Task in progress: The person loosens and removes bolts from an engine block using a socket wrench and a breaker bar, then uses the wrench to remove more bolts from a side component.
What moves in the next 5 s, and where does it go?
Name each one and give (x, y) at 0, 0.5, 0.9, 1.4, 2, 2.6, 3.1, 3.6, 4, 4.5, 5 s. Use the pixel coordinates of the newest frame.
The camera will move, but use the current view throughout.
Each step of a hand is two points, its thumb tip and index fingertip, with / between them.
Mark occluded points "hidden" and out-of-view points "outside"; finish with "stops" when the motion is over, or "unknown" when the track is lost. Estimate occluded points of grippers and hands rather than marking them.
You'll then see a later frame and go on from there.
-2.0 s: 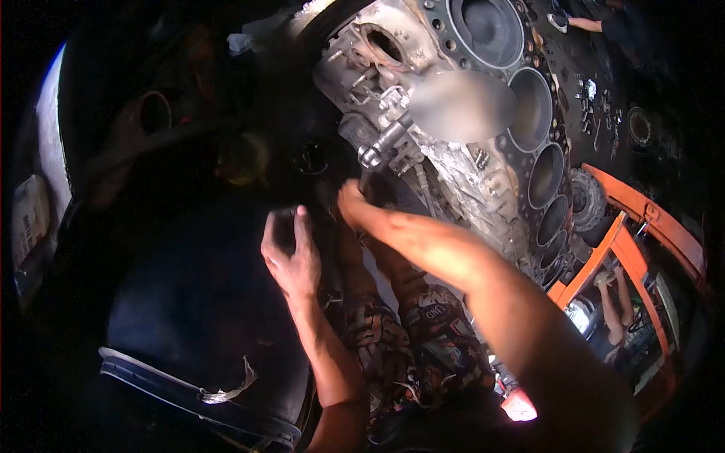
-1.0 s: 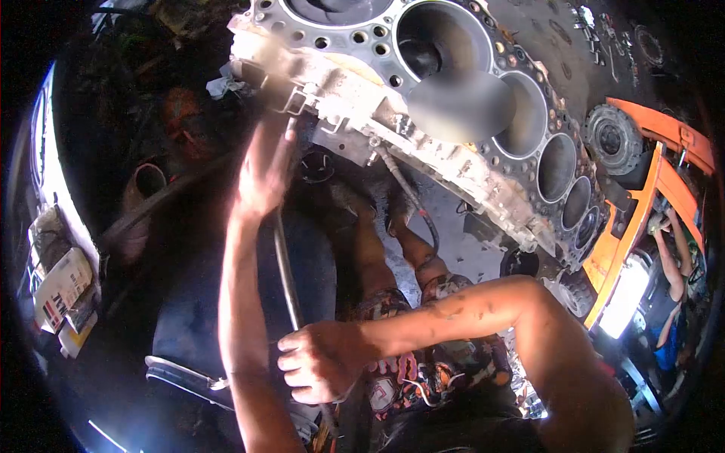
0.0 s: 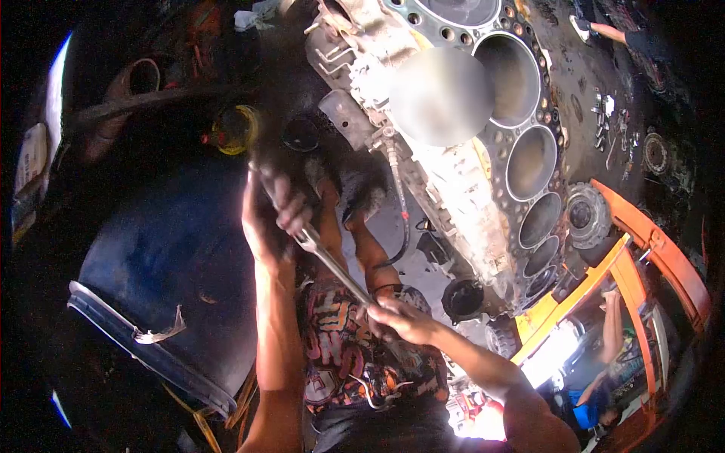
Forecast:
steel breaker bar with socket: (336, 270) (365, 296) (380, 288) (375, 277) (375, 281) (392, 297) (426, 311) (397, 308) (382, 316) (344, 259) (332, 177)
bolt with bent-tube oil nozzle: (335, 182) (332, 278) (229, 188) (266, 202) (297, 189) (333, 218) hidden hidden hidden hidden hidden
left hand: (250, 177)/(268, 174) (313, 269)/(343, 274) (215, 200)/(232, 184) (268, 191)/(272, 198) (302, 192)/(303, 189) (327, 222)/(318, 219) (358, 264)/(349, 252) (388, 306)/(389, 291) (373, 313)/(371, 285) (298, 196)/(308, 193) (335, 97)/(328, 94)
right hand: (371, 314)/(363, 320) (357, 318)/(364, 295) (376, 301)/(379, 287) (373, 299)/(379, 276) (370, 296)/(383, 275) (388, 318)/(383, 302) (420, 325)/(429, 306) (387, 327)/(396, 300) (370, 334)/(376, 314) (383, 303)/(394, 303) (338, 208)/(345, 215)

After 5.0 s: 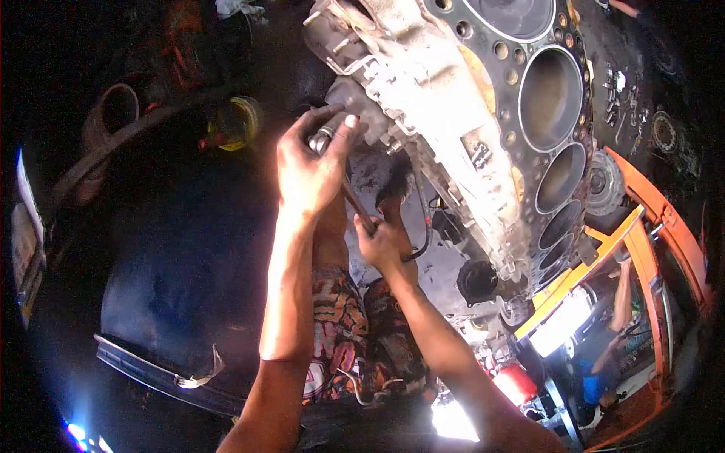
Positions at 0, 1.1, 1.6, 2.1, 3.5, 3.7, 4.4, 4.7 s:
steel breaker bar with socket: (353, 202) (345, 134) (341, 130) (345, 131) (360, 228) (383, 258) hidden hidden
left hand: (353, 125)/(341, 115) (371, 101)/(356, 88) (371, 90)/(359, 87) (345, 83)/(348, 101) (309, 120)/(311, 119) (306, 133)/(298, 127) (278, 148)/(292, 144) (288, 191)/(289, 182)
right hand: (358, 221)/(366, 226) (323, 154)/(335, 152) (336, 157)/(344, 161) (347, 152)/(353, 152) (378, 272)/(388, 269) (431, 340)/(438, 318) unknown

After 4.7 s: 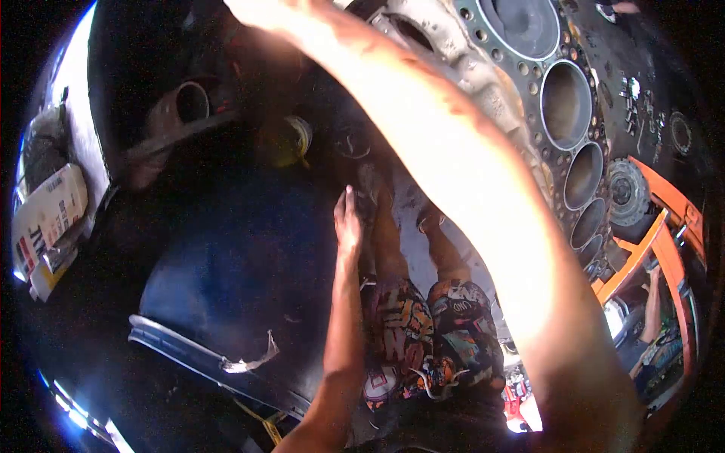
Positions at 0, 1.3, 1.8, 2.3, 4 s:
left hand: (351, 192)/(350, 187) (369, 257)/(369, 258) unknown
right hand: outside (429, 343)/(443, 339) unknown

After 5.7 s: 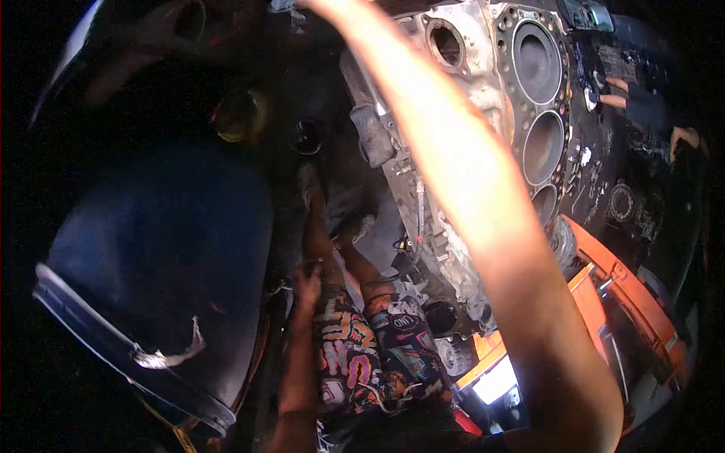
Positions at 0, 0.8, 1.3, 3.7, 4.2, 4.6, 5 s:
steel breaker bar with socket: hidden (383, 212) (412, 97) (381, 188) (463, 268) (377, 168) (350, 139)

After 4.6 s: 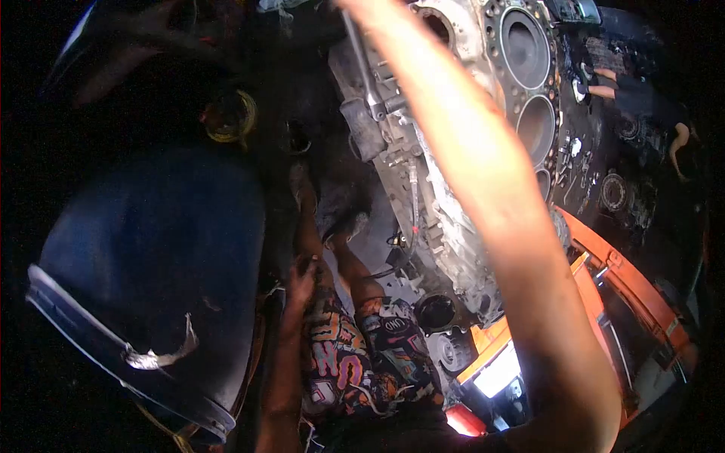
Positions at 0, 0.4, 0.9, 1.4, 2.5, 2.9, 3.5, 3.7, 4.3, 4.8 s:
steel breaker bar with socket: (367, 155) (339, 132) (402, 212) hidden (464, 149) (341, 43) (334, 134) (354, 153) (360, 169) (332, 183)
bolt with bent-tube oil nozzle: (396, 77) (396, 77) (396, 77) (396, 77) (396, 77) (396, 77) (396, 77) (396, 77) (396, 77) (428, 86)

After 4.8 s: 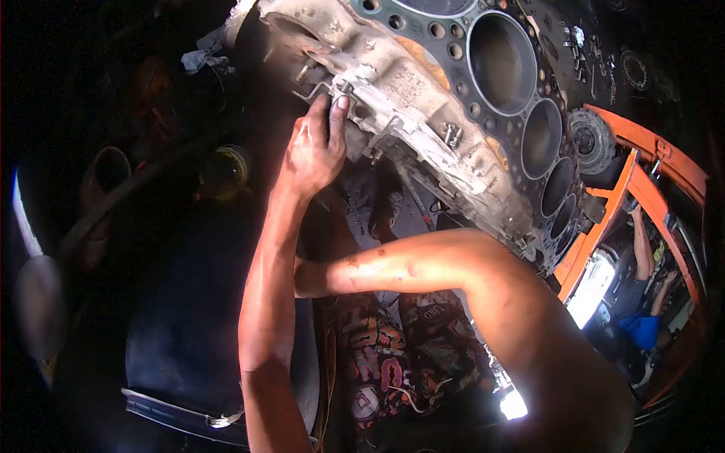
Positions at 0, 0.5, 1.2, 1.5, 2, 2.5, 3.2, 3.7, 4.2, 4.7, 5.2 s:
steel breaker bar with socket: (301, 232) (296, 227) (348, 286) (411, 320) (465, 331) (461, 334) (426, 337) (366, 289) (326, 182) (329, 160) (338, 175)
bolt with bent-tube oil nozzle: (330, 91) (334, 94) (302, 171) (347, 215) (374, 243) hidden hidden hidden hidden hidden hidden
left hand: (344, 104)/(328, 98) (344, 108)/(323, 82) (296, 175)/(309, 180) (340, 219)/(354, 221) (375, 242)/(370, 250) (423, 294)/(406, 291) (360, 281)/(365, 273) (281, 203)/(281, 185) (309, 124)/(300, 129) (317, 115)/(306, 115) (313, 103)/(309, 112)
right hand: (265, 280)/(258, 277) (269, 288)/(259, 284) (384, 366)/(383, 357) (438, 391)/(442, 380) (474, 390)/(484, 378) (464, 383)/(476, 372) (461, 393)/(472, 379) (416, 360)/(410, 302) (342, 202)/(354, 205) (332, 175)/(337, 174) (346, 193)/(354, 195)

